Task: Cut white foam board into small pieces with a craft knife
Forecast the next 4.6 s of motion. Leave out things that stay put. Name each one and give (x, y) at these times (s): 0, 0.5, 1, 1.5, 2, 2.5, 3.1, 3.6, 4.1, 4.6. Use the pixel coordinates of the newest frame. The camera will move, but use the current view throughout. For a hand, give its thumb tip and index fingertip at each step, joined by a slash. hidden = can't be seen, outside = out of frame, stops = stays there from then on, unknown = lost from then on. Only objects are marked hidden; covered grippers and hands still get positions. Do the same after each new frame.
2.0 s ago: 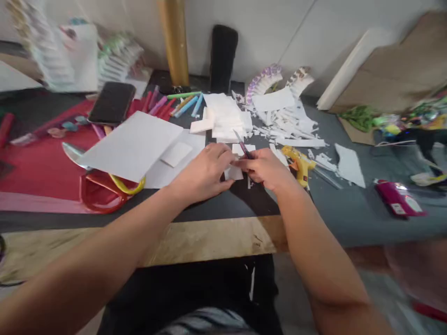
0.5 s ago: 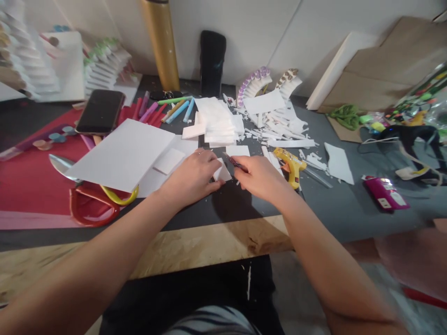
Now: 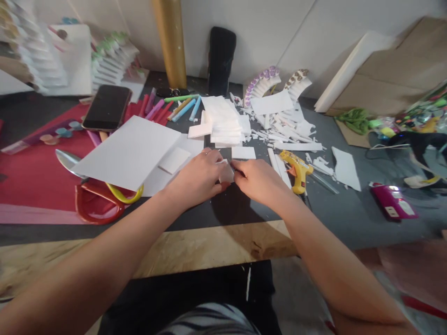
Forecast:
craft knife with dark red handle: (234, 168) hidden hidden hidden (242, 186) (245, 192) (247, 191) (241, 149) (249, 140) (242, 148)
small white foam board rectangle (template): (224, 169) (224, 171) (224, 170) (225, 171) (225, 171) (228, 172) (226, 172) (218, 150) (232, 158) (230, 161)
small white foam board piece: (229, 176) (227, 176) (228, 175) (227, 176) (229, 176) (231, 177) (229, 176) (220, 154) (233, 163) (230, 167)
left hand: (223, 180)/(223, 176) (224, 181)/(223, 174) (225, 181)/(222, 175) (226, 182)/(222, 174) (227, 182)/(222, 174) (227, 183)/(222, 175) (227, 182)/(222, 174) (222, 164)/(222, 125) (229, 174)/(236, 130) (227, 175)/(237, 136)
right hand: (239, 173)/(231, 174) (238, 174)/(233, 177) (240, 179)/(235, 181) (245, 187)/(237, 182) (250, 197)/(243, 190) (254, 206)/(245, 188) (256, 207)/(248, 192) (238, 156)/(236, 152) (241, 145)/(243, 159) (230, 154)/(238, 161)

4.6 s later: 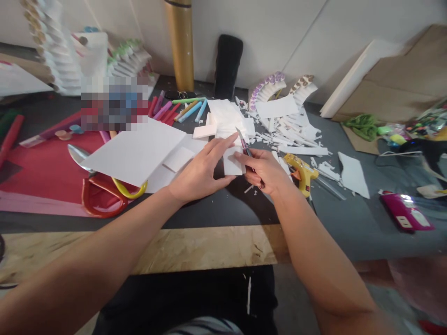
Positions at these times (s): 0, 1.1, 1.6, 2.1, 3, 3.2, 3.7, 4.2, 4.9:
craft knife with dark red handle: (246, 148) (274, 148) (279, 146) (268, 140) (282, 133) (278, 135) (274, 134) (265, 132) (260, 134)
small white foam board rectangle (template): (233, 160) (263, 138) (268, 137) (251, 143) (260, 140) (256, 139) (255, 135) (253, 134) (243, 146)
small white foam board piece: (233, 165) (183, 156) stops
small white foam board piece: (204, 131) (204, 131) (208, 128) (229, 136) (232, 152) (231, 155) (244, 162) (222, 157) (235, 160)
left hand: (230, 175)/(241, 135) (183, 133)/(190, 137) (205, 136)/(209, 120) (234, 148)/(232, 130) (232, 164)/(232, 142) (234, 160)/(235, 155) (243, 164)/(236, 170) (234, 159)/(217, 171) (241, 160)/(245, 161)
right hand: (233, 153)/(242, 161) (266, 140)/(274, 148) (270, 138)/(279, 148) (252, 142)/(261, 149) (264, 135)/(265, 137) (260, 134)/(263, 139) (258, 134)/(260, 138) (253, 141)/(261, 148) (245, 151)/(254, 154)

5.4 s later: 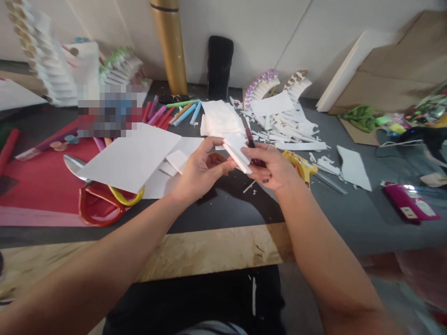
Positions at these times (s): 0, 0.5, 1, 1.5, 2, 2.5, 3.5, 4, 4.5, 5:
craft knife with dark red handle: (249, 136) (274, 122) (249, 138) (241, 146) (260, 133) (243, 142) (255, 136) stops
small white foam board rectangle (template): (238, 151) (249, 137) (234, 150) (231, 167) (239, 144) (232, 153) (230, 152) (228, 153) (229, 151) (231, 151)
small white foam board piece: (236, 158) (235, 157) (226, 153) (231, 178) (226, 150) (225, 155) (227, 154) (226, 155) (227, 154) (229, 154)
left hand: (238, 162)/(229, 148) (230, 155)/(231, 151) (226, 152)/(228, 147) (232, 153)/(237, 150) (228, 153)/(231, 152) (226, 150)/(233, 150) (228, 153)/(228, 151) (224, 155)/(228, 150) (225, 154)/(228, 151) (228, 150)/(231, 152)
right hand: (241, 151)/(247, 157) (253, 135)/(252, 132) (241, 147)/(241, 144) (234, 164)/(235, 160) (245, 141)/(248, 141) (237, 151)/(242, 149) (235, 154)/(242, 150) (237, 152)/(243, 156) (238, 150)/(245, 152) (240, 151)/(248, 151)

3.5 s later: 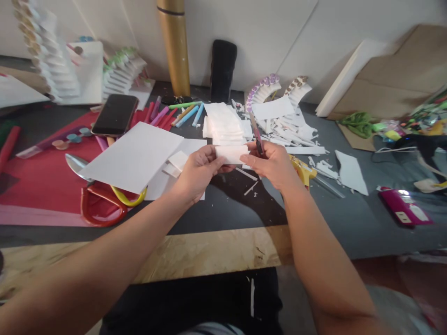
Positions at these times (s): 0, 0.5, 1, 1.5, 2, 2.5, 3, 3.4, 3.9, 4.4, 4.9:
craft knife with dark red handle: (258, 140) (256, 141) (257, 140) (257, 139) (255, 140) (253, 140) (252, 141) (251, 143) (251, 145) (247, 150) (248, 148)
small white foam board rectangle (template): (233, 154) (231, 156) (232, 154) (234, 154) (232, 160) (234, 163) (236, 167) (229, 156) (229, 158) (237, 173) (231, 163)
small white foam board piece: (230, 156) (229, 157) (230, 157) (232, 157) (230, 162) (232, 166) (234, 171) (227, 159) (228, 161) (238, 178) (229, 169)
left hand: (231, 156)/(231, 153) (227, 157)/(231, 153) (227, 157)/(230, 153) (231, 153)/(234, 155) (229, 159)/(233, 152) (232, 160)/(236, 154) (232, 166)/(241, 160) (226, 153)/(228, 149) (230, 152)/(228, 150) (237, 167)/(240, 155) (233, 157)/(233, 156)
right hand: (238, 157)/(244, 153) (240, 154)/(245, 159) (241, 153)/(248, 155) (243, 154)/(250, 154) (242, 155)/(248, 160) (246, 149)/(251, 166) (246, 151)/(250, 169) (237, 162)/(244, 163) (236, 166)/(245, 165) stops

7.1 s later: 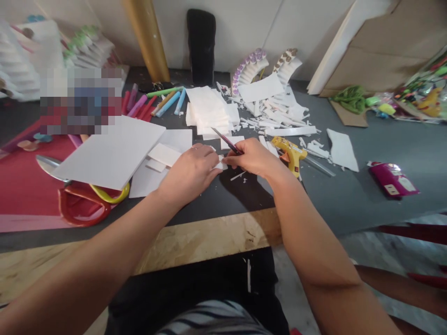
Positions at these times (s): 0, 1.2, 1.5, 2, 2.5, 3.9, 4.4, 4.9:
craft knife with dark red handle: (230, 144) (226, 162) (227, 165) (230, 171) (230, 173) hidden hidden hidden
right hand: (221, 160)/(231, 163) (235, 169)/(228, 160) (235, 172)/(228, 162) (241, 180)/(232, 164) (242, 187)/(232, 167) (238, 195)/(233, 167) (240, 200)/(232, 170) (239, 204)/(232, 174)

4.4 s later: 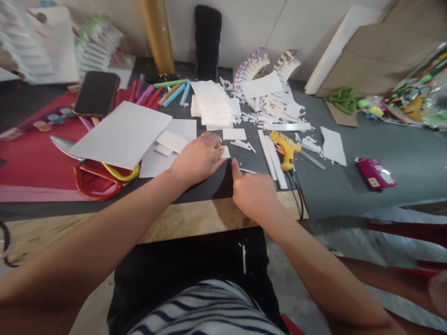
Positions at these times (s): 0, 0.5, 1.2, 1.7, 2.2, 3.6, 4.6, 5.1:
craft knife with dark red handle: hidden hidden (244, 164) (240, 118) (240, 128) (232, 164) (233, 135) (235, 128)
small white foam board rectangle (template): (223, 152) (222, 152) (221, 152) (217, 127) (217, 147) (220, 149) (213, 130) (215, 134)
small white foam board piece: (225, 154) (224, 154) (223, 154) (219, 130) (219, 149) (222, 151) (212, 133) (177, 99)
left hand: (224, 156)/(218, 158) (223, 156)/(217, 158) (225, 154)/(225, 151) (220, 139)/(224, 109) (221, 149)/(223, 145) (222, 152)/(220, 153) (221, 135)/(218, 115) (169, 91)/(177, 80)
right hand: (239, 184)/(233, 157) (238, 187)/(233, 161) (248, 177)/(246, 161) (235, 102)/(234, 127) (241, 135)/(238, 136) (242, 179)/(236, 162) (221, 122)/(226, 135) (218, 132)/(226, 131)

